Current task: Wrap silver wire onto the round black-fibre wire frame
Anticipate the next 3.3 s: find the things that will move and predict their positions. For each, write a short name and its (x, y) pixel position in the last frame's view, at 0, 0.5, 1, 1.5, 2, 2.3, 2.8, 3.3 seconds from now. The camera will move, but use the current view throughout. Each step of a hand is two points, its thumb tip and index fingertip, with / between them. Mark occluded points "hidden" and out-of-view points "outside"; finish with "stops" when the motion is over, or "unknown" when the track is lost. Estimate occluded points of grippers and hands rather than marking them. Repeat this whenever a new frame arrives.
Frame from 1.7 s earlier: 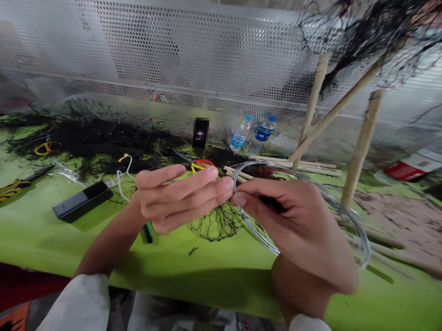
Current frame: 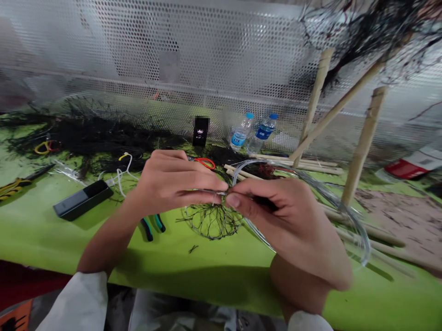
coil of silver wire: (301, 215) (305, 217) (303, 216) (299, 216) (296, 212) (296, 213) (298, 213) (293, 210)
left hand: (218, 199)/(223, 194) (221, 199)/(224, 195) (223, 190)/(221, 185) unknown
right hand: (226, 195)/(234, 217) (228, 194)/(231, 213) (227, 193)/(233, 213) (230, 196)/(235, 210) (234, 186)/(235, 201) (234, 185)/(236, 202) (233, 185)/(235, 200) (227, 184)/(227, 194)

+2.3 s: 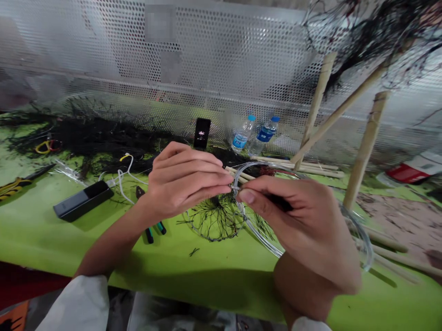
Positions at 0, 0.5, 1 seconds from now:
left hand: (231, 182)/(230, 182) (225, 181)/(232, 179) (221, 179)/(217, 188)
right hand: (239, 189)/(241, 206) (238, 188)/(239, 204) (231, 187)/(231, 198)

